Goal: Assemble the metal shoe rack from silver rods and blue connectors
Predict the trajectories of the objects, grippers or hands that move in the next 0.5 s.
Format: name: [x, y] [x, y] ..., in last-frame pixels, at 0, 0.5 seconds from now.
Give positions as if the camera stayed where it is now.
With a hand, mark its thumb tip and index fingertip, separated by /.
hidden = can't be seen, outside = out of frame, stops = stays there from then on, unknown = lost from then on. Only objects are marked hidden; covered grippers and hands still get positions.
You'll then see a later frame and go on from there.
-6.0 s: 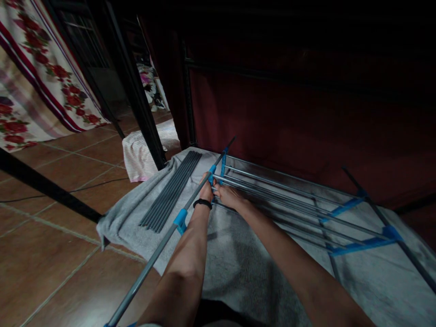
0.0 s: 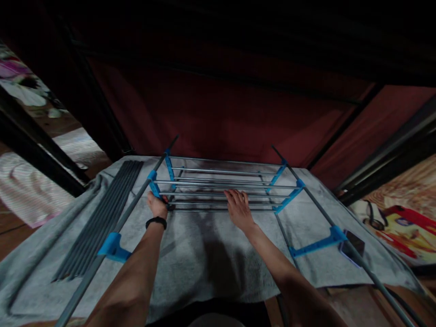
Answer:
left hand: [149, 190]/[160, 197] [159, 198]/[163, 203]
right hand: [231, 205]/[224, 193] [278, 209]/[280, 199]

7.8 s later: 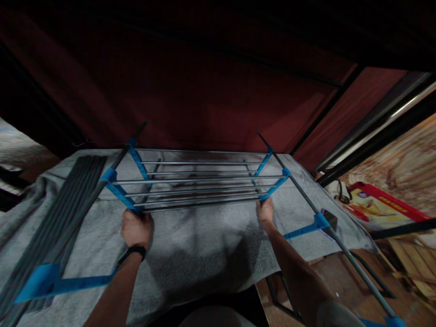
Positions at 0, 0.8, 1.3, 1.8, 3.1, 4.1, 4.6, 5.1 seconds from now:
left hand: [148, 213]/[134, 213] [147, 216]/[134, 212] [211, 210]/[215, 202] [212, 208]/[218, 203] [213, 208]/[219, 204] [213, 210]/[217, 203] [139, 217]/[134, 215] [138, 214]/[140, 215]

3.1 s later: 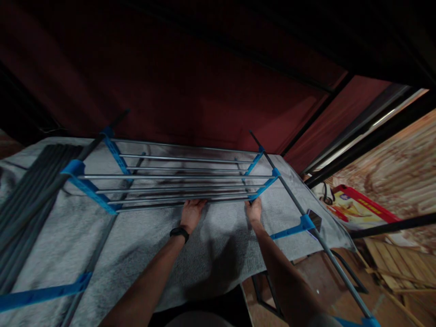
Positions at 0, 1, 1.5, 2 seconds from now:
silver shoe rack frame with blue connectors: [189, 186] [193, 188] [197, 187] [200, 187]
left hand: [201, 207]/[207, 203] [200, 209]/[205, 201] [117, 216]/[111, 213] [116, 212]/[119, 213]

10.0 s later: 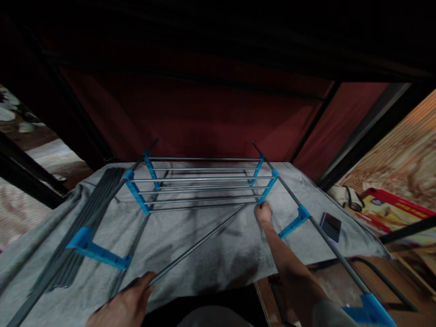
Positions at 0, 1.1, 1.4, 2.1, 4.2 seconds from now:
silver shoe rack frame with blue connectors: [204, 193] [203, 191] [203, 191] [203, 191] [203, 183]
single silver rod: hidden [190, 233] [204, 227] stops
right hand: [260, 207]/[260, 205] [250, 220]/[246, 217] [251, 223]/[248, 219] [250, 224]/[250, 217] [245, 204]/[245, 198]

